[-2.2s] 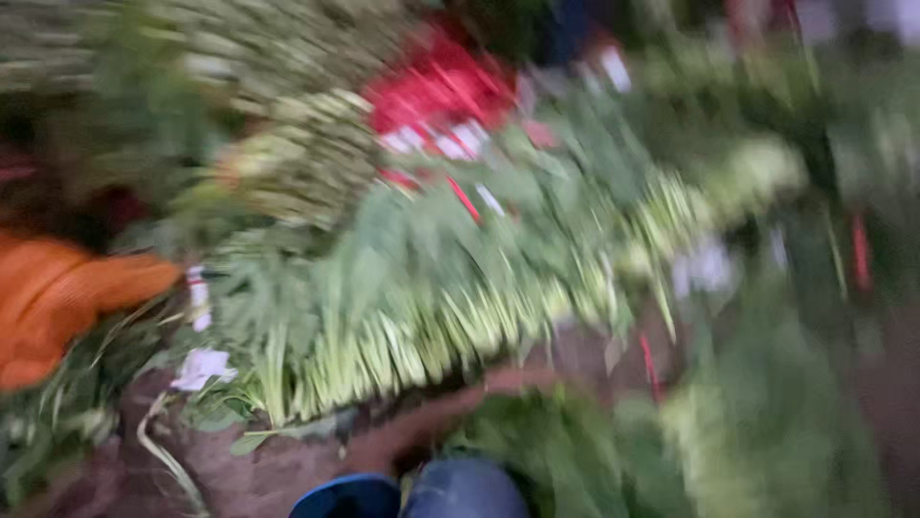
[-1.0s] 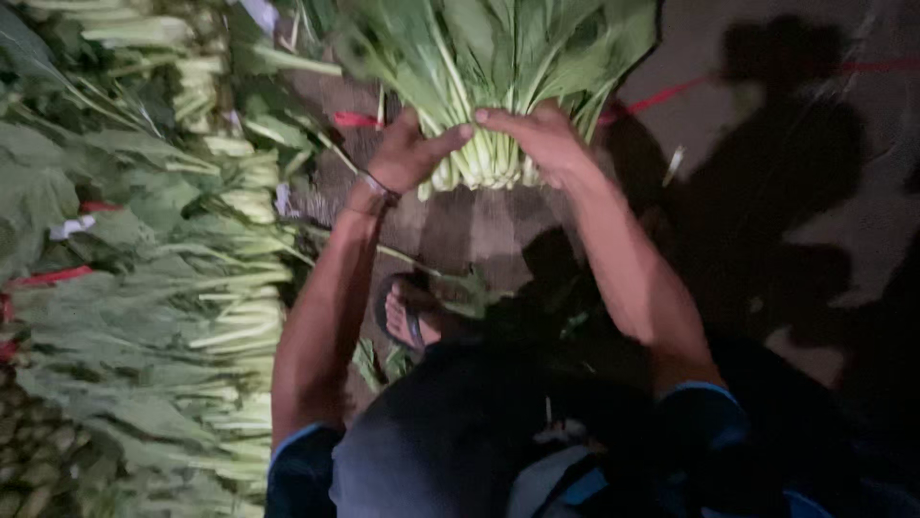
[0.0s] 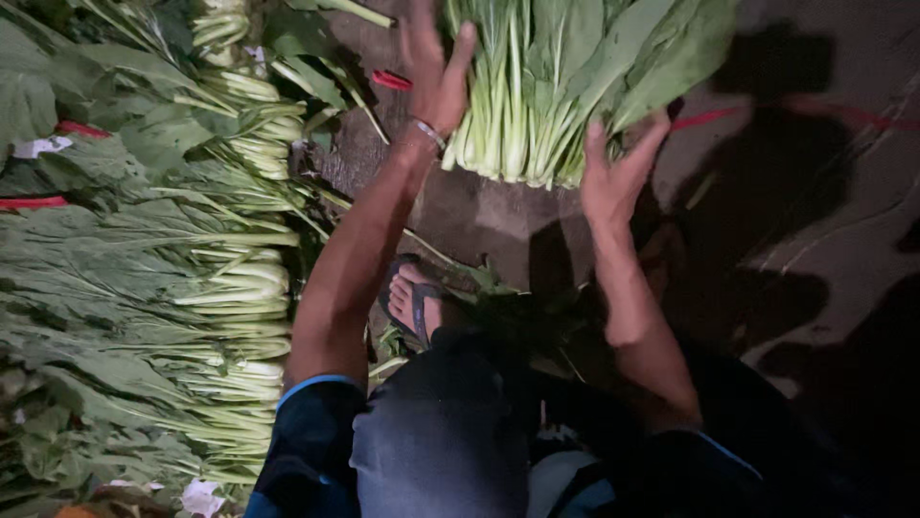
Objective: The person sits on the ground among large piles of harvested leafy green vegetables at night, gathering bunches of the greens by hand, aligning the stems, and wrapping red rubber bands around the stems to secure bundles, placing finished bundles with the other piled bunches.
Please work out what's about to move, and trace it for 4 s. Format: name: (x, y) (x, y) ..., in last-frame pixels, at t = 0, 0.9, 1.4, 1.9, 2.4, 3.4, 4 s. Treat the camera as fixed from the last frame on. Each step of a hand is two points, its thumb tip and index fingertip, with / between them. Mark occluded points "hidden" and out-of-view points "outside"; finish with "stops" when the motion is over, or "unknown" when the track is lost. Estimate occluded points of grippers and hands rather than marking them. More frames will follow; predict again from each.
bunch of leafy greens: (546, 79) (449, 99) stops
large bunch of leafy greens: hidden (211, 329) (211, 329) (211, 329) (195, 328) (210, 336) (166, 362)
left hand: (489, 10)/outside (357, 220)/(351, 209) (275, 381)/(270, 390) (254, 425)/(247, 471) (237, 399)/(236, 426) (248, 404)/(249, 419) (188, 457)/(207, 411)
right hand: (597, 123)/(658, 97) (399, 204)/(392, 178) (241, 280)/(212, 242) (268, 358)/(242, 320) (277, 360)/(257, 316) (248, 326)/(254, 323) (165, 368)/(188, 394)

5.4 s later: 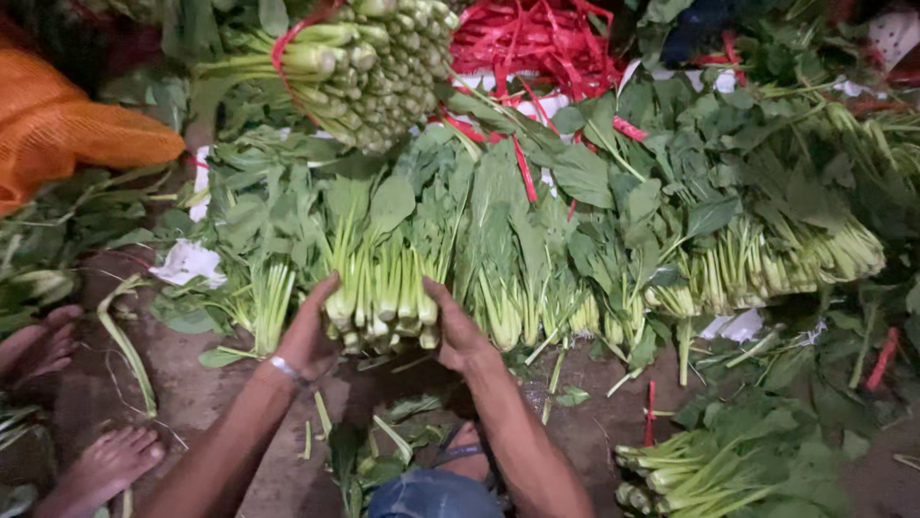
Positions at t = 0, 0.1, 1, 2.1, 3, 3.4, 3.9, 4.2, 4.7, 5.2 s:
large bunch of leafy greens: (388, 245) (385, 252) (438, 246) (430, 246) (421, 271) (416, 278) (430, 296) (507, 294) (424, 460) (649, 436)
left hand: (339, 284)/(356, 286) (334, 272)/(370, 277) (388, 278)/(397, 276) (386, 268)/(386, 277) (397, 307)/(428, 339) (372, 297)/(416, 302) (411, 405)/(414, 358) (501, 409)/(511, 391) (469, 462)/(464, 451) outside
right hand: (428, 282)/(401, 290) (419, 282)/(401, 286) (481, 278)/(446, 286) (467, 281)/(432, 285) (450, 309)/(432, 318) (456, 296)/(432, 303) (466, 405)/(465, 352) (564, 445)/(559, 401) (566, 451)/(583, 414) outside

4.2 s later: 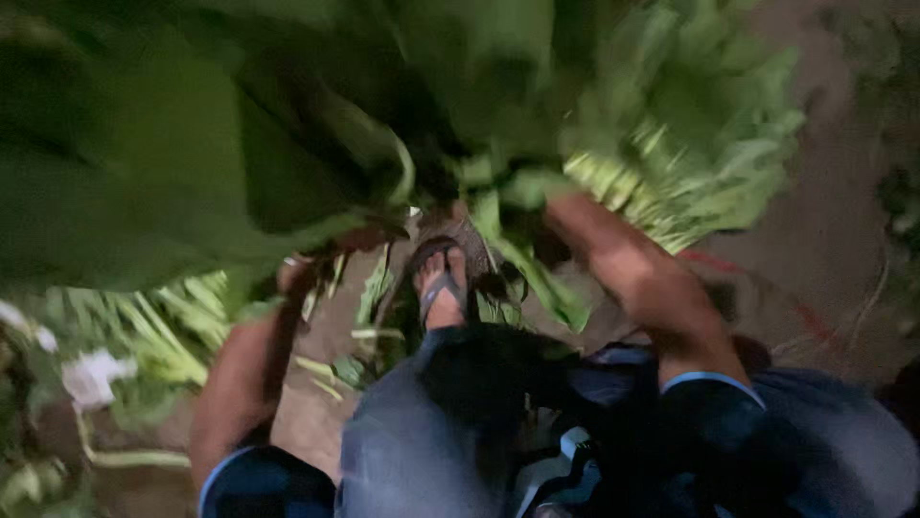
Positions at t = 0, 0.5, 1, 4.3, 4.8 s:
large bunch of leafy greens: (345, 129) (450, 307) (634, 143) (674, 203) (665, 195)
left hand: (376, 242)/(389, 216) (409, 297)/(412, 289) (582, 261)/(575, 242) (735, 200)/(757, 183) (657, 212)/(692, 161)
right hand: (457, 218)/(434, 185) (472, 219)/(471, 175) (586, 246)/(603, 193) (755, 252)/(755, 232) (734, 225)/(774, 228)

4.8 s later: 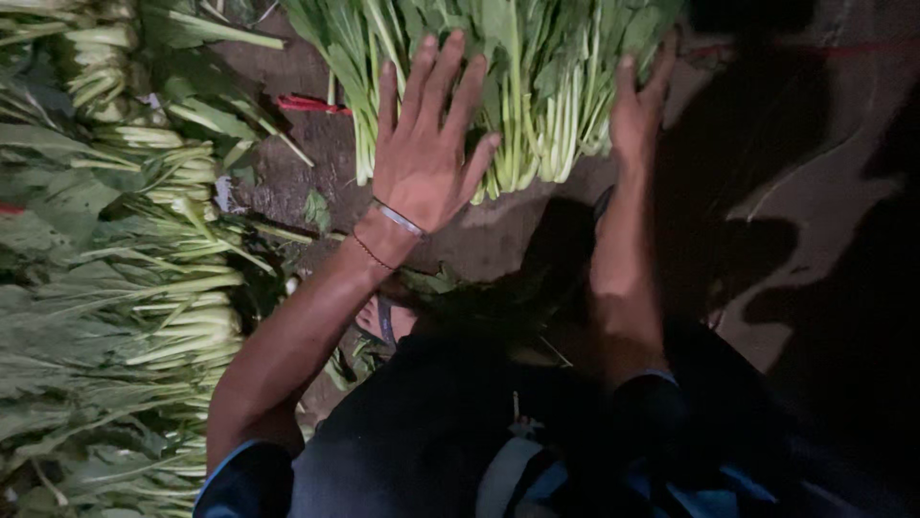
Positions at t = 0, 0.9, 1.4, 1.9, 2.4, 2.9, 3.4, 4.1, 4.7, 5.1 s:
large bunch of leafy greens: (503, 79) (489, 70) (490, 75) (387, 45) stops
small bunch of leafy greens: hidden hidden hidden hidden (197, 245) (197, 245) (199, 284) (131, 312) (143, 316) (80, 428)
left hand: (493, 131)/(475, 50) (569, 123)/(629, 56) (532, 50)/(498, 3) (411, 132)/(335, 76) (237, 335)/(228, 343) (243, 315)/(251, 310) (234, 350)/(240, 323) (193, 350)/(209, 321) (268, 315)/(280, 308) (218, 455)/(230, 477)
right hand: (617, 34)/outside (613, 94)/(613, 73) (501, 200)/(514, 124) (520, 140)/(535, 46) (236, 266)/(220, 229) (195, 291)/(190, 229) (178, 272)/(201, 239) (126, 275)/(156, 209) (200, 275)/(190, 239) (256, 358)/(234, 335)

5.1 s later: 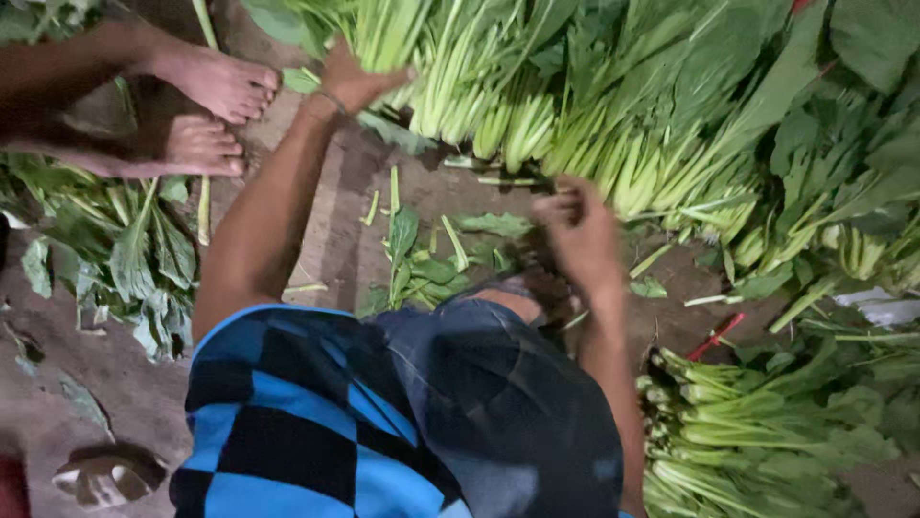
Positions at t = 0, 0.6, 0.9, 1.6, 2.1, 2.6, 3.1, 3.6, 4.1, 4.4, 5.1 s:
bunch of long-stemmed greens: (388, 26) (422, 10) (425, 1) outside (496, 14) (556, 36) (543, 31) (553, 35) (536, 75) (536, 166) (649, 115)
left hand: (409, 45)/(344, 5) (406, 29)/(417, 44) (391, 23)/(425, 50) (459, 24)/(440, 47) (522, 14)/(507, 27) (555, 111)/(520, 58) (547, 31)/(515, 61) (349, 113)/(318, 73) outside/(467, 0) (335, 11)/(356, 28) (541, 121)/(581, 124)
right hand: (545, 204)/(566, 180) (424, 90)/(437, 92) (438, 76)/(422, 85) (480, 65)/(463, 71) (550, 78)/(521, 68) (593, 83)/(525, 74) (520, 93)/(510, 79) (545, 114)/(517, 102) (543, 202)/(561, 120) (577, 283)/(555, 251) (573, 208)/(649, 129)

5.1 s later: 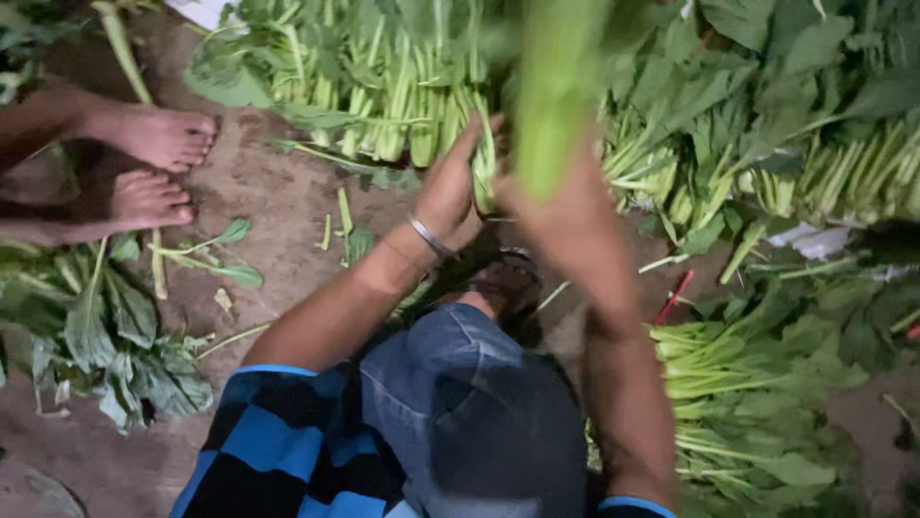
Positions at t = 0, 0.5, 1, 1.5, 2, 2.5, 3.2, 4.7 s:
bunch of long-stemmed greens: (553, 94) (462, 126) (496, 142) (510, 252) (709, 375) (687, 394) (727, 389) (727, 389)
left hand: (464, 118)/(503, 117) (455, 168)/(494, 179) (496, 239)/(522, 214) (514, 266)/(531, 244) (607, 373)/(622, 353) (636, 395)/(674, 342) (688, 404)/(743, 388) (342, 103)/(313, 107)
right hand: (501, 185)/(555, 105) (512, 212)/(538, 173) (560, 264)/(610, 204) (590, 293)/(594, 253) (652, 379)/(666, 366) (664, 411)/(668, 433) (698, 440)/(721, 471) (395, 161)/(443, 124)

